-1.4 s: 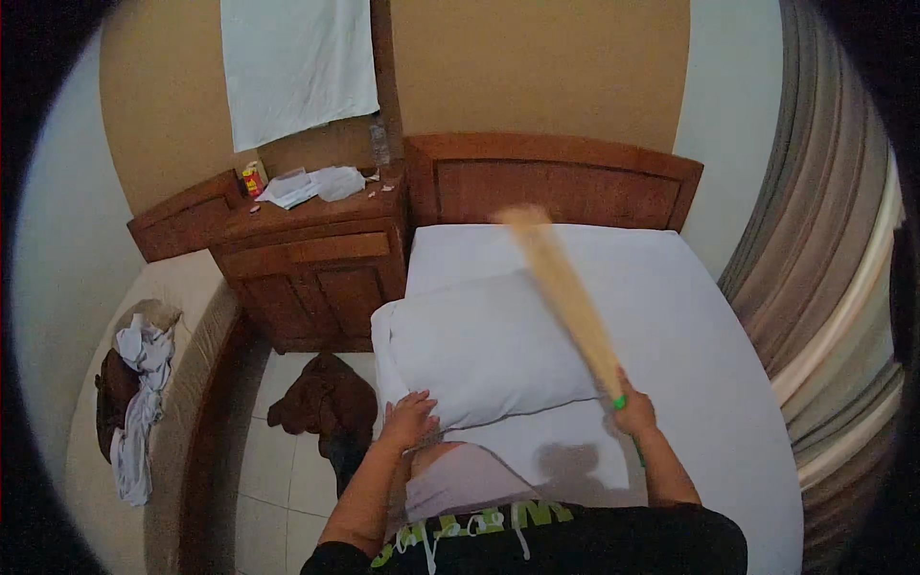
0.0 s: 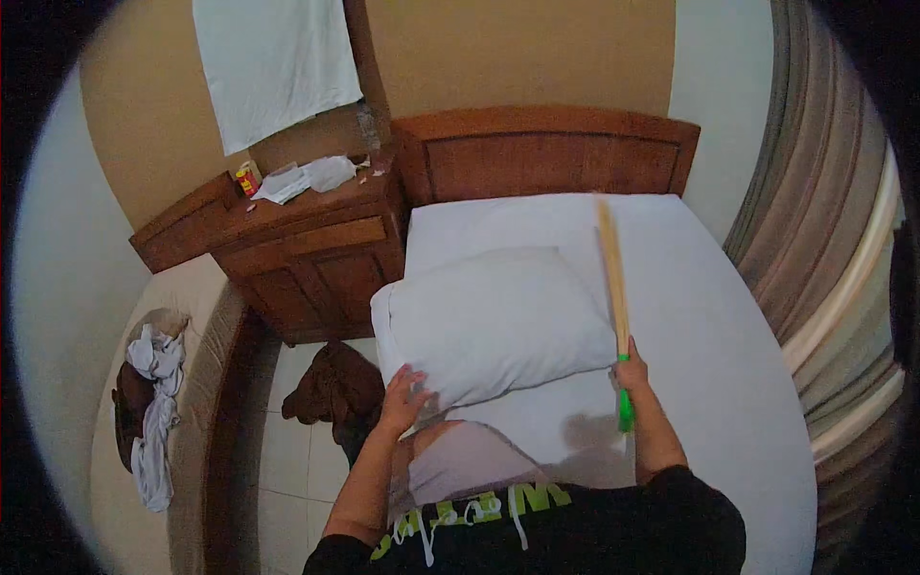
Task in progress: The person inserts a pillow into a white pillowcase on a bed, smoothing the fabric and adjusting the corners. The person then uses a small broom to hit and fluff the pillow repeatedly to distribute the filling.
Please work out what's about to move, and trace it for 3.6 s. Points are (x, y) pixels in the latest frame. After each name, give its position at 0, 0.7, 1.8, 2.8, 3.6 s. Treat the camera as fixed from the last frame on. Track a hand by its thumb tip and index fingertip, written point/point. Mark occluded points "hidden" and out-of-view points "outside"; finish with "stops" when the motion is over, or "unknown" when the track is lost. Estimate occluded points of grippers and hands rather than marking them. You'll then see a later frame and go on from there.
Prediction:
white pillow: (492, 325) (491, 326) (499, 332) (575, 222) (575, 222)
small stick broom with green handle: (618, 309) (671, 342) (671, 342) (671, 342) (673, 359)
left hand: (426, 396)/(412, 374) (410, 397)/(400, 404) (423, 388)/(413, 374) (505, 308)/(493, 287) (447, 389)/(434, 364)
right hand: (616, 368)/(633, 337) (598, 344)/(601, 349) (598, 358)/(605, 344) (599, 288)/(609, 277) (648, 385)/(676, 376)

